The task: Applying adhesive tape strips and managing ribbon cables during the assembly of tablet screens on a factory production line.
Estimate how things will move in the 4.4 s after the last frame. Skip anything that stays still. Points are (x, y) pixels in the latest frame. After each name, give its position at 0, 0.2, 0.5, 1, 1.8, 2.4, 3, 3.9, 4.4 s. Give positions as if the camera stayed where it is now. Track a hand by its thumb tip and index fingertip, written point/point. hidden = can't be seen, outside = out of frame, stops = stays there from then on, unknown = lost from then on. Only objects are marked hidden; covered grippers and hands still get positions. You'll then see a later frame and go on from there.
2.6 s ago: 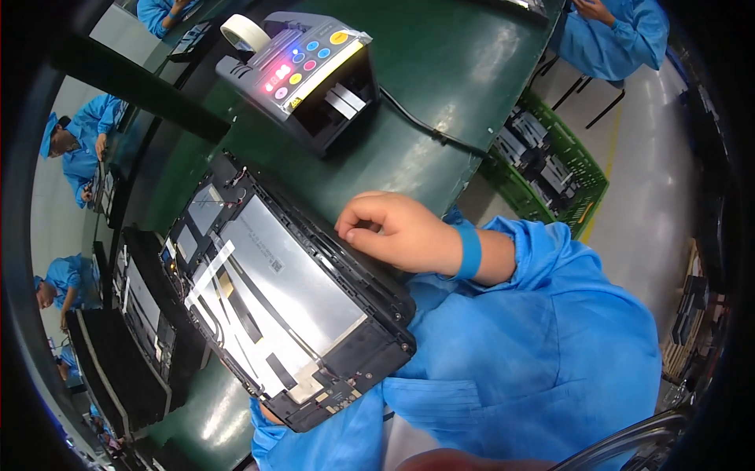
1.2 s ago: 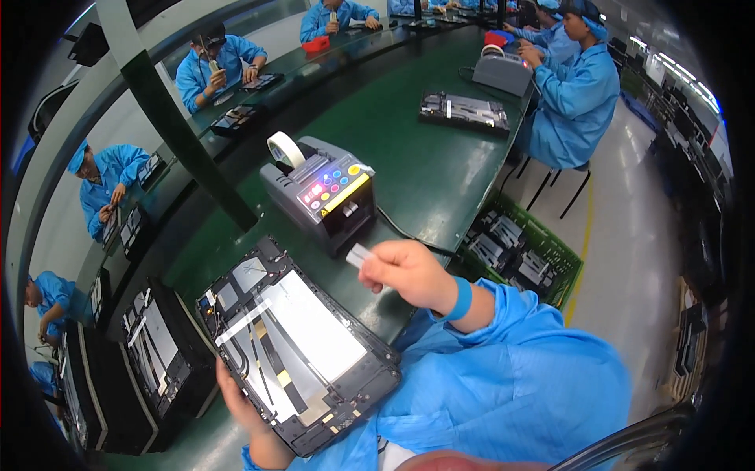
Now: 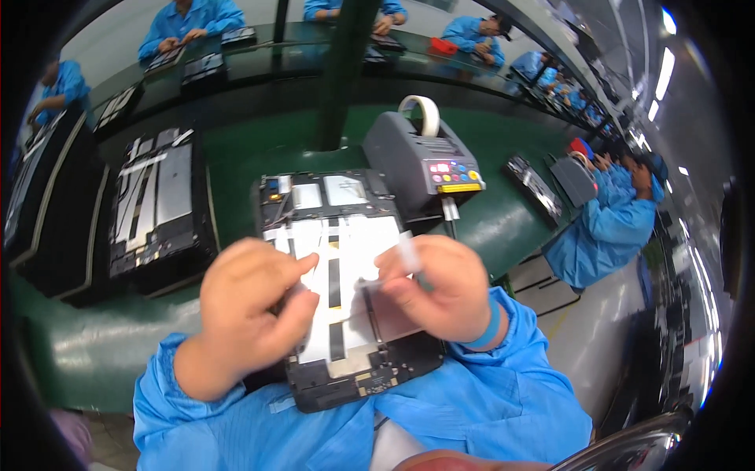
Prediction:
short white tape strip: (370, 283) (358, 228) (281, 192) (259, 180) (298, 195) (292, 212) (301, 195) (291, 188) (286, 191)
short white tape strip: (408, 252) (398, 192) (283, 163) (270, 147) (294, 159) (294, 168) (293, 174) (313, 160) (311, 196)
left hand: (306, 293)/(310, 270) (257, 247)/(256, 230) (266, 246)/(264, 223) (267, 245)/(269, 227) (269, 247)/(280, 217) (271, 244)/(278, 218) unknown
right hand: (383, 287)/(389, 282) (374, 245)/(374, 229) (303, 217)/(288, 183) (284, 196)/(274, 176) (305, 189)/(305, 183) (294, 203)/(295, 197) (294, 195)/(307, 197) (326, 202)/(301, 193) (332, 241)/(296, 202)

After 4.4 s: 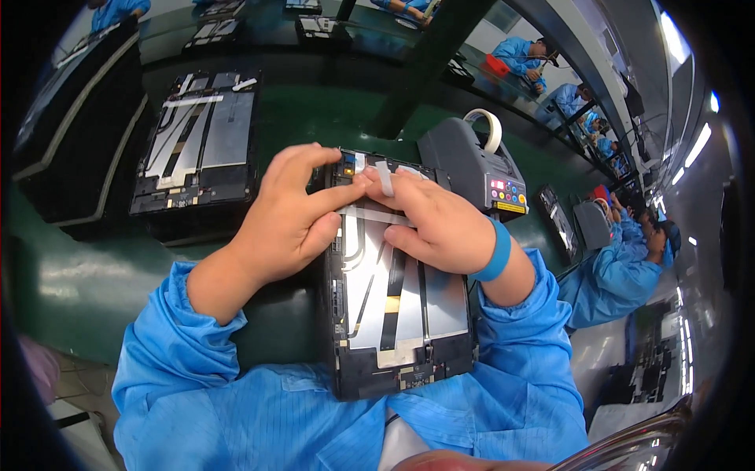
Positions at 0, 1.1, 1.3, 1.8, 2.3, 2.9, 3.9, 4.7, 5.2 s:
open tablet screen assembly on black foam pad: (396, 273) (396, 273) (396, 273) (396, 273) (396, 273) (396, 273) (396, 273) (345, 231) (197, 119)
short white tape strip: (360, 166) hidden hidden hidden hidden hidden hidden (325, 86) (157, 32)
short white tape strip: (385, 179) (476, 243) (491, 254) (475, 180) (439, 177) (427, 202) (414, 193) (446, 122) (256, 30)
left hand: (332, 220)/(352, 189) (438, 289)/(448, 270) (439, 214)/(442, 188) (407, 209)/(418, 197) (410, 228)/(430, 207) (404, 216)/(417, 191) (408, 192)/(409, 171) (196, 303)/(239, 171) (106, 186)/(124, 117)
right hand: (395, 228)/(370, 181) (480, 308)/(489, 303) (496, 272)/(496, 271) (473, 222)/(477, 199) (447, 217)/(445, 193) (447, 194)/(450, 194) (419, 183)/(418, 184) (436, 309)/(437, 187) (239, 190)/(266, 96)

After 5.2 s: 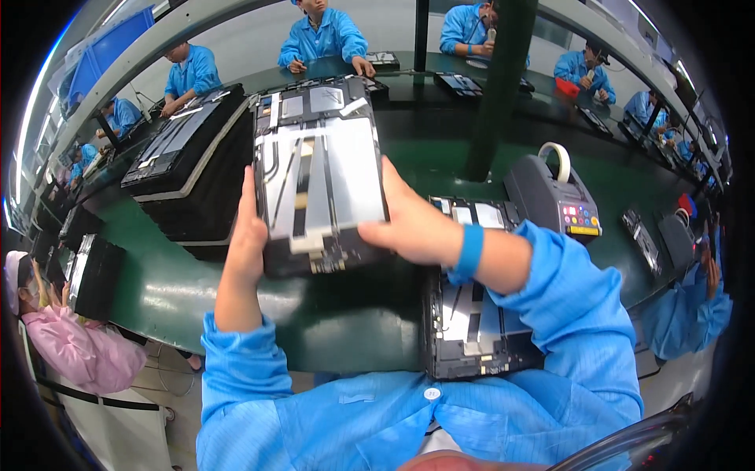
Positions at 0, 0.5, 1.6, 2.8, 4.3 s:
open tablet screen assembly on black foam pad: (319, 174) (308, 215) (328, 275) (357, 283) (355, 272)
short white tape strip: (275, 110) (217, 166) (256, 264) (320, 267) (316, 300)
short white tape strip: (353, 107) (364, 141) (448, 264) (480, 277) (498, 255)
left hand: (252, 218)/(254, 170) (281, 314)/(222, 257) (299, 400)/(231, 354) (308, 393)/(260, 374) (318, 396)/(285, 401)
right hand: (357, 227)/(370, 156) (395, 322)/(407, 217) (485, 289)/(474, 252) (490, 282)/(500, 273) (503, 259)/(518, 252)

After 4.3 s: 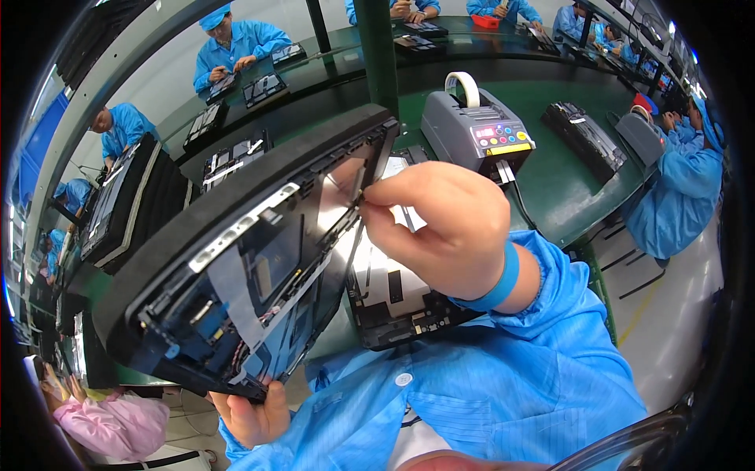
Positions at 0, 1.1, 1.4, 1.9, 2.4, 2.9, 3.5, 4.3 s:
open tablet screen assembly on black foam pad: (271, 265) (268, 261) (257, 261) (264, 259) (267, 259) (194, 221) (229, 194) (226, 196)
short white tape strip: (236, 300) (227, 290) (215, 286) (224, 292) (227, 285) (137, 165) (208, 153) (207, 154)
short white tape strip: (359, 207) (361, 206) (352, 207) (350, 207) (348, 208) (206, 138) (254, 142) (252, 143)
left hand: (272, 389)/(225, 397) (270, 384)/(214, 390) (266, 381)/(210, 380) (269, 385)/(216, 396) (271, 381)/(214, 378) (161, 292)/(135, 244) (191, 216)/(189, 191) (190, 218)/(189, 194)
right hand: (372, 210)/(379, 197) (385, 201)/(391, 188) (373, 202)/(387, 192) (358, 216)/(392, 136) (352, 216)/(364, 141) (365, 233)/(354, 159) (405, 259)/(395, 243) (411, 268)/(399, 245)

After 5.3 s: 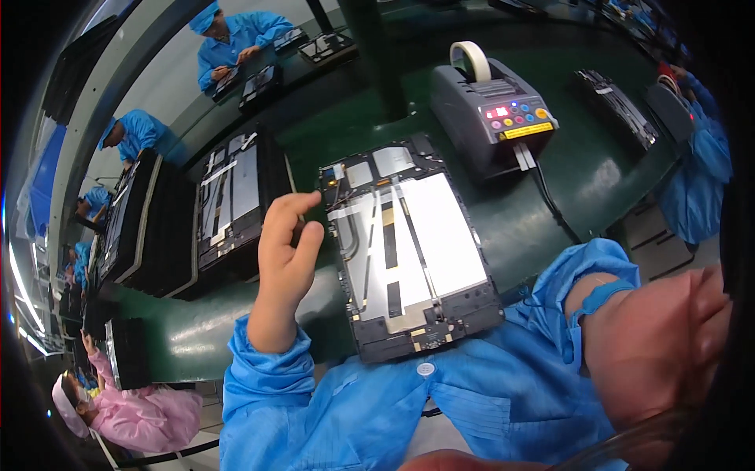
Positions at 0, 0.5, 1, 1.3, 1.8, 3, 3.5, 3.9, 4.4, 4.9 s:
left hand: (311, 228)/(313, 203) (314, 223)/(312, 196) (319, 222)/(320, 200) (323, 219)/(323, 199) (340, 210)/(341, 191) stops

